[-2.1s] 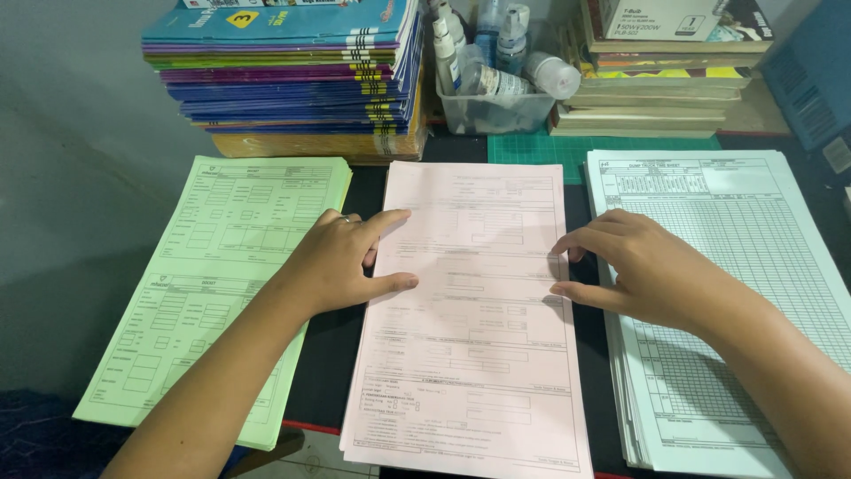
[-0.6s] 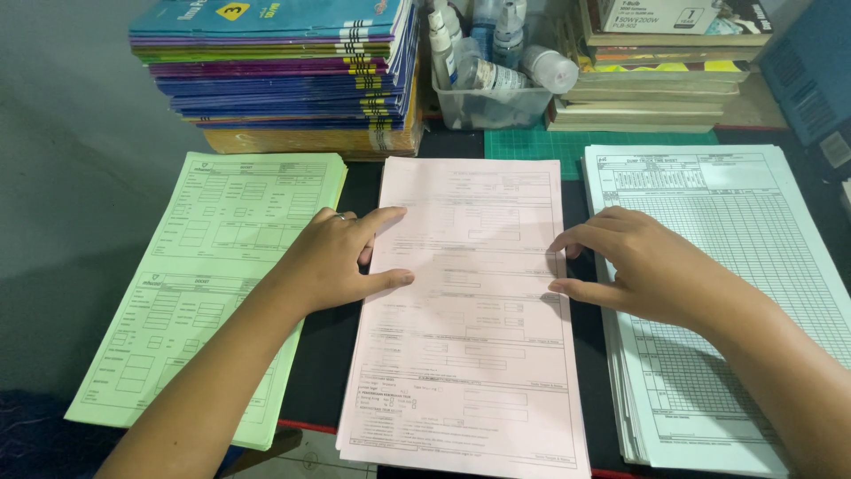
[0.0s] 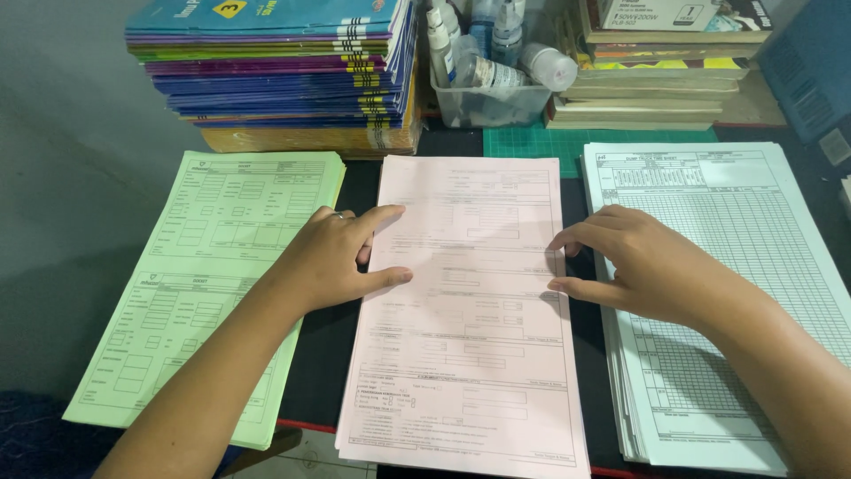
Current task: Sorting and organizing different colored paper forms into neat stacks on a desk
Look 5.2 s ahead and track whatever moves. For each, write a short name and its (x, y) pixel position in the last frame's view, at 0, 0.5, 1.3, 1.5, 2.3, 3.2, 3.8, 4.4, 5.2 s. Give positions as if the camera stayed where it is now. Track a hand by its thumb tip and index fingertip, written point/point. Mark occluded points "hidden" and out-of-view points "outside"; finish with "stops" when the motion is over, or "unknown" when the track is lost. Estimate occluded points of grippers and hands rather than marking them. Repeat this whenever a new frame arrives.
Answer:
left hand: (408, 279)/(405, 212) (403, 260)/(403, 212) (401, 262)/(403, 216) (401, 262)/(404, 215) (398, 255)/(406, 216) (403, 264)/(405, 222) stops

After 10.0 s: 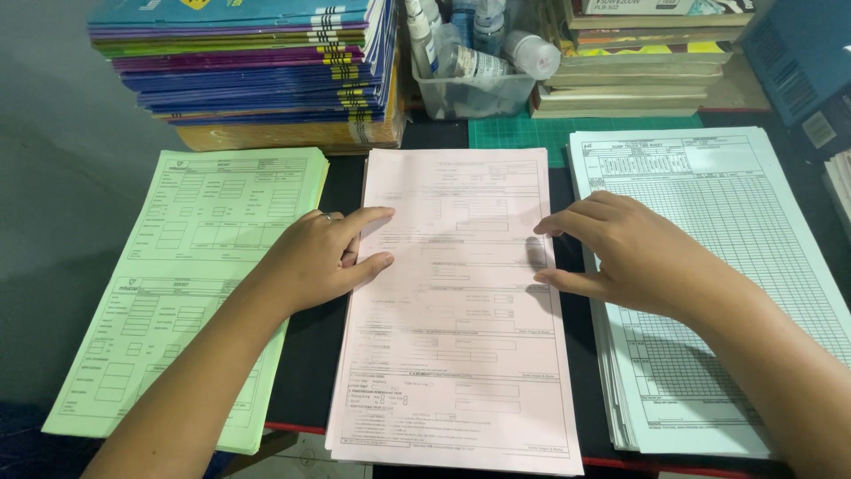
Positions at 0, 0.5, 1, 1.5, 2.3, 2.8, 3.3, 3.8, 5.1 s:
left hand: (387, 262)/(391, 217) (386, 262)/(390, 216) (386, 262)/(391, 217) (386, 262)/(390, 216) (386, 262)/(391, 216) (386, 261)/(391, 216) (384, 263)/(390, 217) (341, 239)/(345, 178) (404, 423)/(376, 250)
right hand: (543, 283)/(541, 234) (543, 284)/(540, 235) (544, 284)/(541, 234) (544, 284)/(541, 236) (543, 285)/(543, 237) (545, 287)/(542, 240) (544, 281)/(544, 232) (547, 278)/(545, 232) (814, 453)/outside

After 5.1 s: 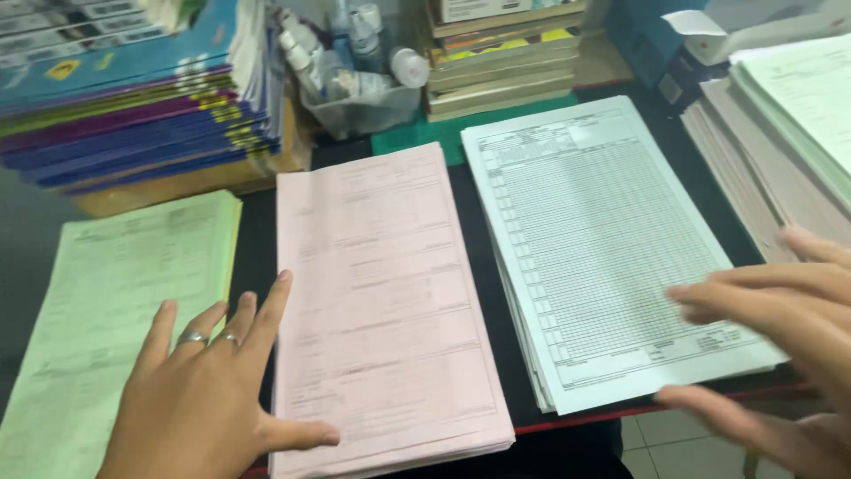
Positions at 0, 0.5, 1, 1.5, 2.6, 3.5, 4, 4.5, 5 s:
green paper form: (807, 117) outside outside (657, 208) (609, 209) (151, 341) (119, 348) (141, 342) (142, 340)
left hand: (343, 444)/(288, 280) (342, 407)/(307, 239) (429, 309)/(430, 225) (487, 179)/(500, 125) (508, 164)/(473, 181) (60, 338)/(87, 324) (29, 341)/(43, 346) (47, 341)/(38, 305) (33, 329)/(38, 300)

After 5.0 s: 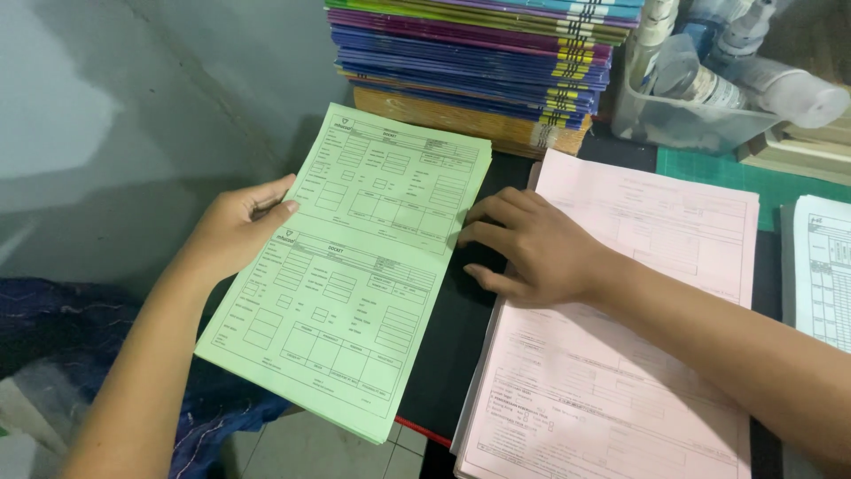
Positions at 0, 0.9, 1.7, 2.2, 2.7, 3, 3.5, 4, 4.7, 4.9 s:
left hand: (291, 205)/(295, 177) (226, 296)/(230, 258) (433, 434)/(401, 425) (234, 322)/(216, 281) (208, 296)/(210, 258) (332, 355)/(312, 311) (458, 431)/(401, 442) (547, 397)/(492, 380) (560, 271)/(542, 260) (553, 269)/(547, 255)
right hand: (465, 269)/(464, 243) (471, 271)/(462, 246) (474, 266)/(466, 242) (476, 266)/(467, 244) (475, 267)/(465, 244) (476, 267)/(465, 241) (477, 269)/(465, 244) (515, 272)/(500, 227) (741, 270)/(739, 247) (741, 265)/(739, 243)

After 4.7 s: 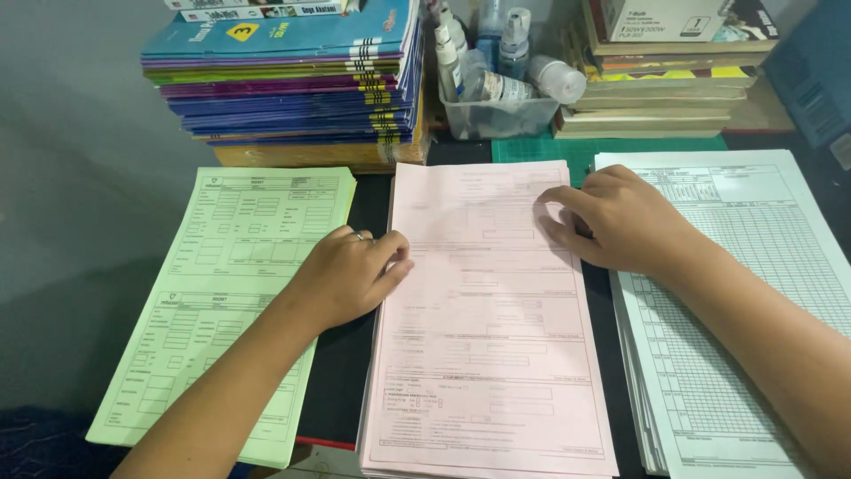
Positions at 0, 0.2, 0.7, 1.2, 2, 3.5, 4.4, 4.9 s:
left hand: (410, 263)/(399, 258) (407, 263)/(403, 252) (408, 267)/(410, 247) (406, 262)/(411, 247) (407, 264)/(413, 243) stops
right hand: (551, 224)/(548, 206) (550, 219)/(547, 203) (548, 209)/(542, 192) (547, 211)/(538, 189) (545, 213)/(541, 195) stops

